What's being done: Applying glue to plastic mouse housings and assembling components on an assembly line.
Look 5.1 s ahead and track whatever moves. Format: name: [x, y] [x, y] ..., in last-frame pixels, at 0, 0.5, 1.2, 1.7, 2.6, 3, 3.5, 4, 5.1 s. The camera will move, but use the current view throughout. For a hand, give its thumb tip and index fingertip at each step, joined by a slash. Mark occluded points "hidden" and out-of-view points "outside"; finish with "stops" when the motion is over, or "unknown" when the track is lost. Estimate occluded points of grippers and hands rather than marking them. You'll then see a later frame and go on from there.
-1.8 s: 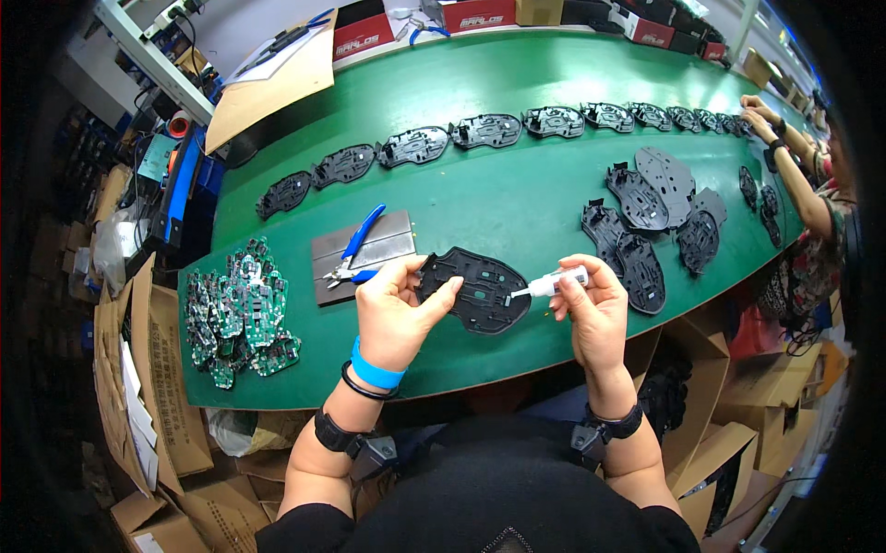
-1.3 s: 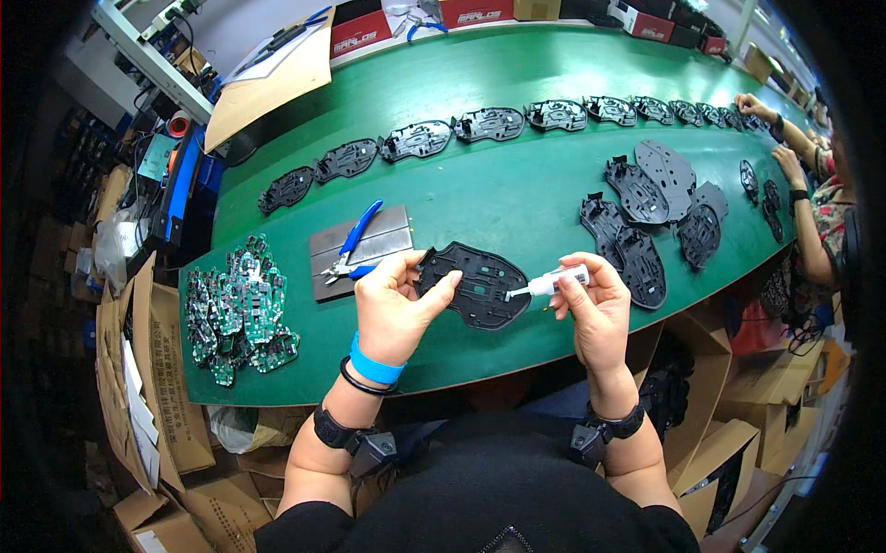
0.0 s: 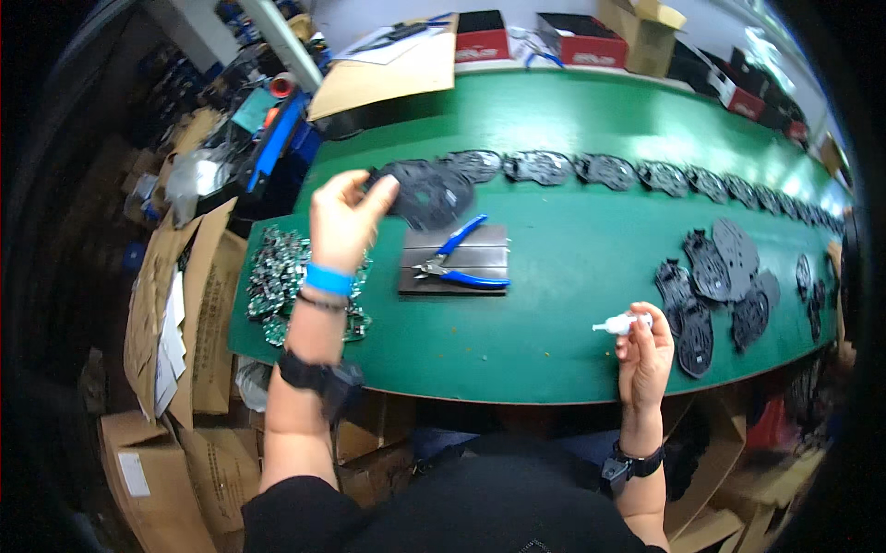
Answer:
small white glue bottle: [624, 324] [620, 323] [668, 349] [657, 352] [622, 340] [624, 340] [626, 339] hidden [694, 360]
black plastic mouse housing: [422, 194] [334, 194] [415, 196] stops
black plastic mouse housing: [674, 288] [674, 288] [674, 288] [643, 284] [564, 324] [568, 325] [568, 325] [566, 325] [562, 248]
left hand: [394, 184]/[374, 183] [319, 189]/[309, 195] [612, 240]/[604, 229] [628, 261]/[604, 237] [536, 312]/[530, 283] [538, 313]/[533, 283] [534, 312]/[530, 281] [530, 311]/[527, 280] [628, 276]/[617, 259]
right hand: [639, 319]/[638, 304] [636, 315]/[632, 305] [687, 345]/[682, 328] [680, 351]/[675, 337] [632, 338]/[634, 322] unknown

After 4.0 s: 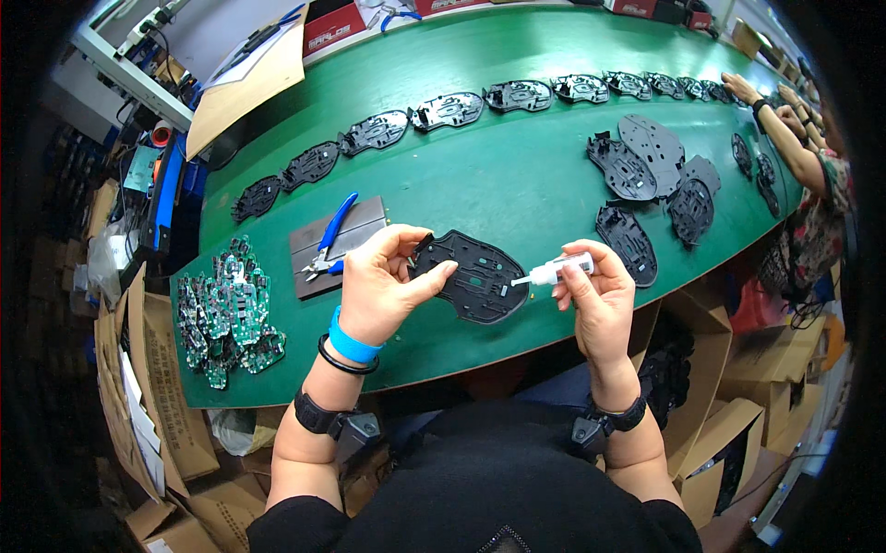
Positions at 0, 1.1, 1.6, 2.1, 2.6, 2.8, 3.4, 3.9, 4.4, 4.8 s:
small white glue bottle: hidden [650, 271] [657, 279] [599, 279] [599, 279] [599, 279] [604, 278] [604, 280] [611, 273] [632, 271]
black plastic mouse housing: [475, 276] [439, 194] stops
black plastic mouse housing: [627, 243] [627, 243] [591, 251] [527, 272] [522, 274] [526, 273] [529, 271] [532, 270] [533, 261] [534, 195]
left hand: [444, 270]/[430, 238] [546, 201]/[529, 187] [561, 239]/[542, 206] [493, 270]/[483, 229] [491, 272]/[481, 230] [492, 270]/[481, 229] [494, 266]/[486, 225] [496, 266]/[488, 226] [498, 250]/[487, 212] [526, 166]/[498, 141]

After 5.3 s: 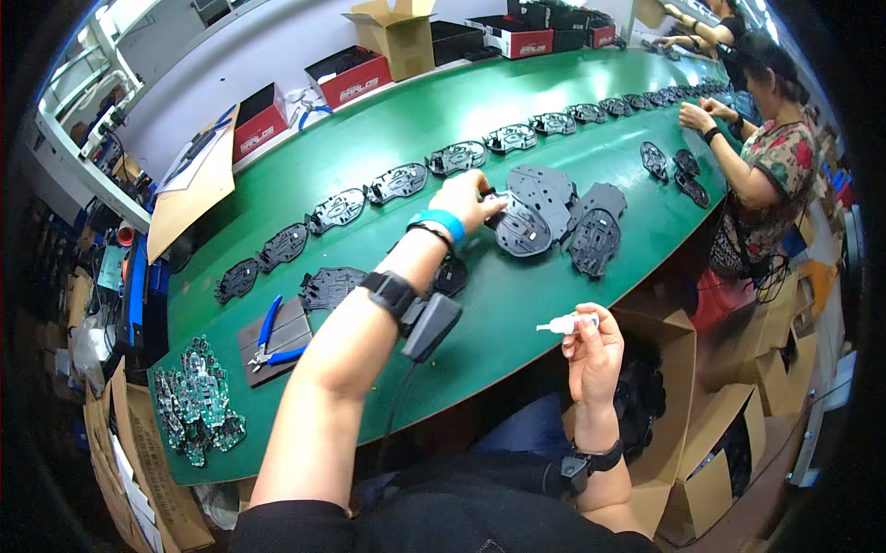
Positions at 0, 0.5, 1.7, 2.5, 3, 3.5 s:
small white glue bottle: [570, 324] [519, 330] [510, 337] [504, 337] [514, 330] [506, 330]
black plastic mouse housing: [518, 225] [438, 335] [426, 342] [422, 341] [394, 340] [386, 341]
left hand: [500, 205]/[480, 191] [421, 321]/[403, 302] [416, 323]/[397, 310] [412, 328]/[392, 309] [382, 326]/[361, 313] [368, 326]/[349, 316]
right hand: [587, 317]/[582, 305] [530, 323]/[529, 309] [515, 335]/[517, 316] [510, 335]/[512, 315] [523, 323]/[523, 309] [515, 323]/[513, 310]

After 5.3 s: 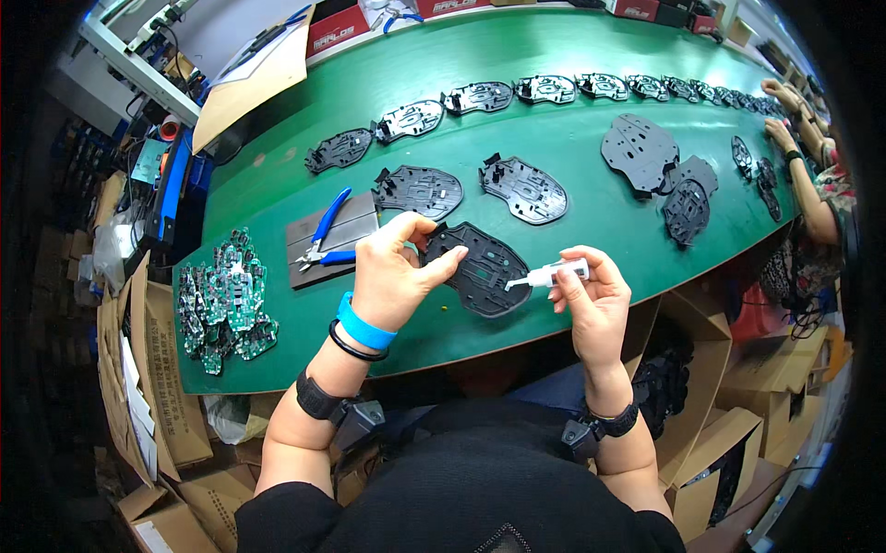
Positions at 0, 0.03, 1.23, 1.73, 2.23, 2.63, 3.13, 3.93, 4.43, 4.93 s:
small white glue bottle: hidden hidden [551, 272] [548, 274] [606, 248] [638, 259] [668, 285] [645, 277] [568, 274] [570, 282]
black plastic mouse housing: [479, 268] [479, 268] [479, 270] [477, 271] [458, 256] [454, 249] stops
black plastic mouse housing: [640, 152] [640, 152] [640, 152] [640, 152] [640, 152] [640, 152] [639, 147] [536, 289] [485, 297] [491, 290]
left hand: [457, 253]/[435, 233] [457, 253]/[436, 233] [452, 252]/[429, 234] [450, 253]/[429, 236] [435, 250]/[406, 230] [504, 155]/[490, 150] [655, 215]/[647, 153] [491, 268]/[498, 267] [448, 277]/[461, 275] [449, 266]/[459, 261]

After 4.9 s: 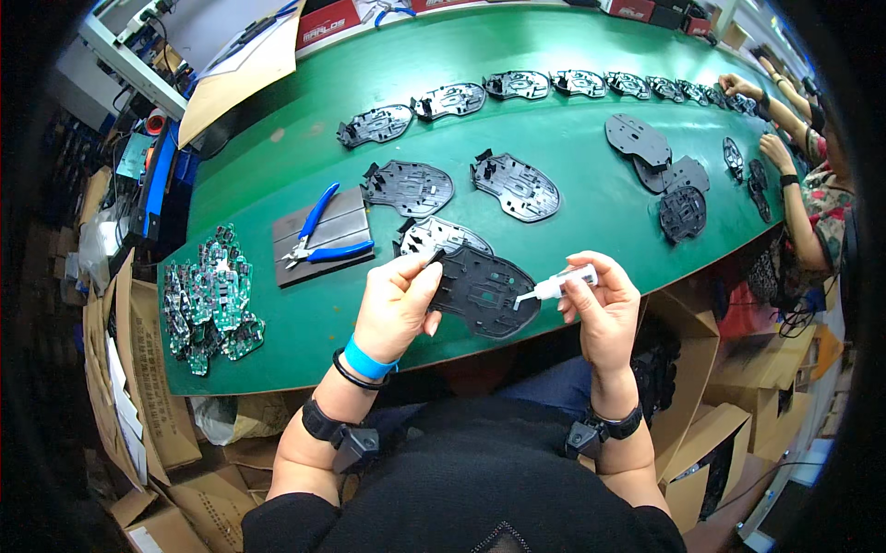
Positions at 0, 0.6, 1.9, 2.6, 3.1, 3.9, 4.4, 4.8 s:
small white glue bottle: [563, 282] [570, 284] [591, 238] [591, 236] [547, 259] [536, 261] [554, 240] [555, 242]
black plastic mouse housing: [443, 241] [443, 241] [443, 241] [443, 241] [451, 267] [436, 269] [306, 193] [272, 167]
black plastic mouse housing: [485, 290] [488, 291] [303, 150] [309, 131] stops
left hand: [440, 265]/[450, 260] [438, 262]/[450, 258] [277, 141]/[283, 145] [409, 206]/[387, 194] [438, 250]/[414, 227] [429, 253]/[404, 231] [308, 181]/[285, 171] [272, 163]/[253, 166]
right hand: [570, 279]/[572, 258] [576, 282]/[580, 258] [604, 229]/[601, 216] [604, 228]/[601, 214] [557, 250]/[553, 236] [542, 258]/[543, 237] [566, 230]/[564, 215] [568, 231]/[564, 219]

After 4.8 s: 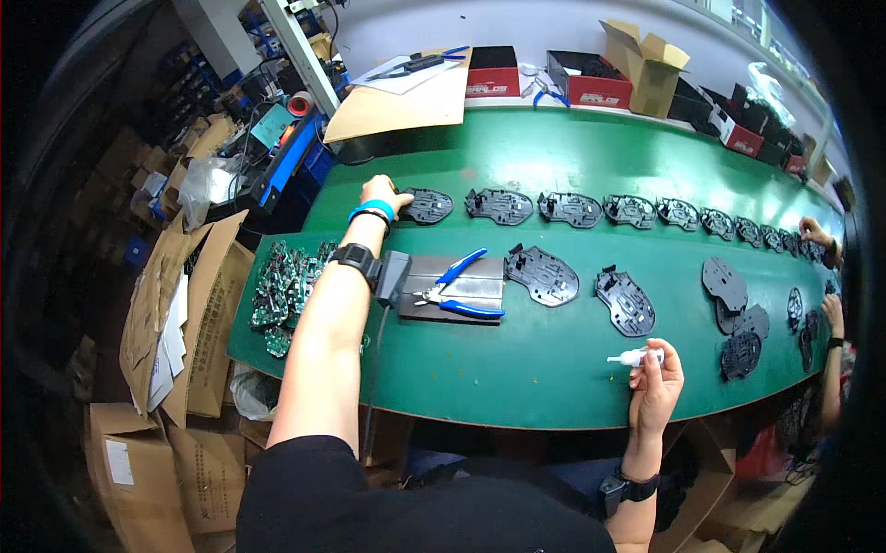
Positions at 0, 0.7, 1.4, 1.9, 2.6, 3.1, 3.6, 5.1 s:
black plastic mouse housing: [543, 275] [545, 274] [445, 189] [397, 203] [405, 203] [401, 203] [443, 199] [443, 199]
black plastic mouse housing: [626, 301] [626, 301] [626, 301] [626, 301] [626, 301] [626, 301] [626, 301] [362, 205]
black plastic mouse housing: [422, 206] [453, 199] stops
left hand: [411, 197]/[391, 192] [540, 266]/[523, 238] [426, 172]/[409, 165] [383, 197]/[365, 180] [395, 195]/[377, 182] [399, 199]/[376, 189] [450, 177]/[440, 163] [358, 182]/[343, 173]

